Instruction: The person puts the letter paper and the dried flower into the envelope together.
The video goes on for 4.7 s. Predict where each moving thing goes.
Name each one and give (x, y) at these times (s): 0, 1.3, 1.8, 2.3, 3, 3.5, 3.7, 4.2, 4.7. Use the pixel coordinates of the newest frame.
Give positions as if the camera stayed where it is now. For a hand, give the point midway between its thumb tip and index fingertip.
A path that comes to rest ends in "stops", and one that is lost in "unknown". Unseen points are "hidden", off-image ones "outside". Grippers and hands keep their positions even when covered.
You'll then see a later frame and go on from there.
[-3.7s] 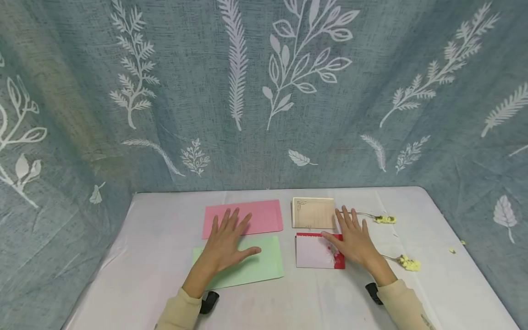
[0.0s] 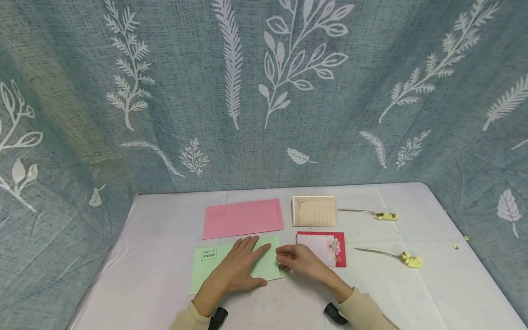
right hand: (265, 253) (266, 251) (267, 254) (290, 242) (325, 239) (331, 243) (330, 246) stops

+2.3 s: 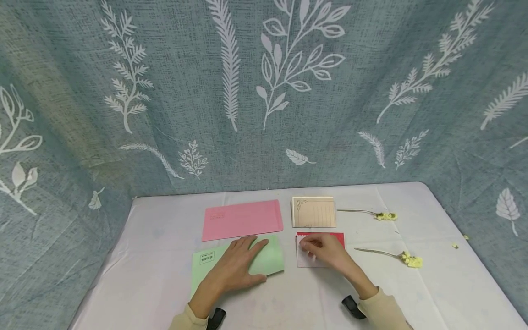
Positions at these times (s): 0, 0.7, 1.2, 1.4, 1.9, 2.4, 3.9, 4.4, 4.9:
red floral letter paper: (320, 250) (320, 250) (320, 250) (320, 250) (320, 249) (318, 248) (299, 251) (296, 254) (293, 253)
right hand: (289, 243) (324, 239) (330, 243) (330, 246) (329, 246) (326, 245) (308, 243) (303, 245) (300, 243)

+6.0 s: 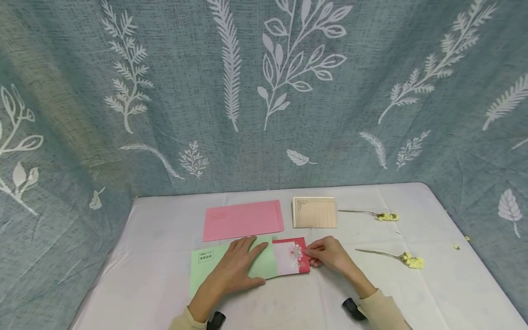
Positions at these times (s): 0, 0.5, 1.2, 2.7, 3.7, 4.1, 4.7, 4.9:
right hand: (293, 250) (288, 250) (282, 253) (270, 258) (268, 259) (293, 248) (351, 237) (369, 235)

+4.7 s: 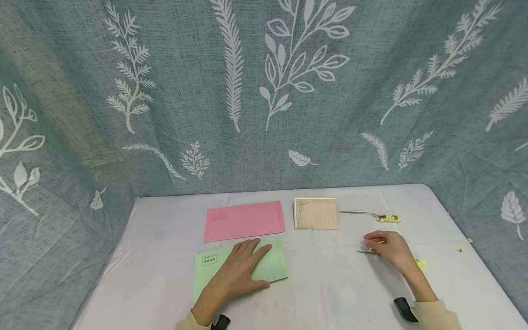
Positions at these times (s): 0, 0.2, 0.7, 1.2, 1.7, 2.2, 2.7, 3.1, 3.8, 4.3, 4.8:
yellow dried flower: (402, 259) (402, 259) (402, 259) (399, 260) (397, 261) (394, 260) (401, 260) (388, 259) (348, 253) (330, 253) (316, 253)
right hand: (352, 238) (370, 236) (398, 247) (399, 257) (397, 257) (395, 259) (399, 260) (387, 259) (349, 250) (331, 248) (317, 248)

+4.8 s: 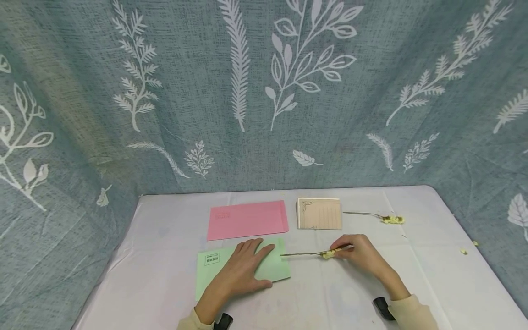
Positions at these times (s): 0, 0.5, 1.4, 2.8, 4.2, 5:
yellow dried flower: (320, 254) (311, 254) (298, 254) (286, 259) hidden hidden
right hand: (320, 248) (312, 249) (300, 248) (282, 251) (273, 256) (280, 243)

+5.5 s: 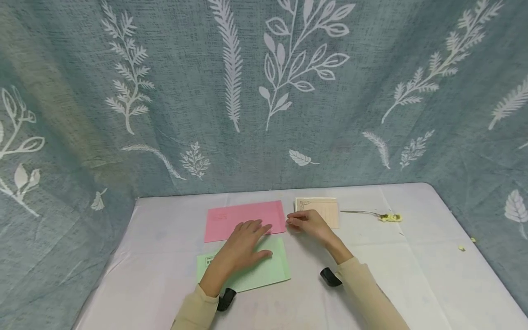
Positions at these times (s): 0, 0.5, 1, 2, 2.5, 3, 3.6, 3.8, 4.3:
left hand: (262, 238) (261, 218) (266, 217) stops
right hand: (279, 218) (271, 208) (268, 210) (267, 212) (268, 213) (280, 208) (307, 204) (313, 205) (322, 208)

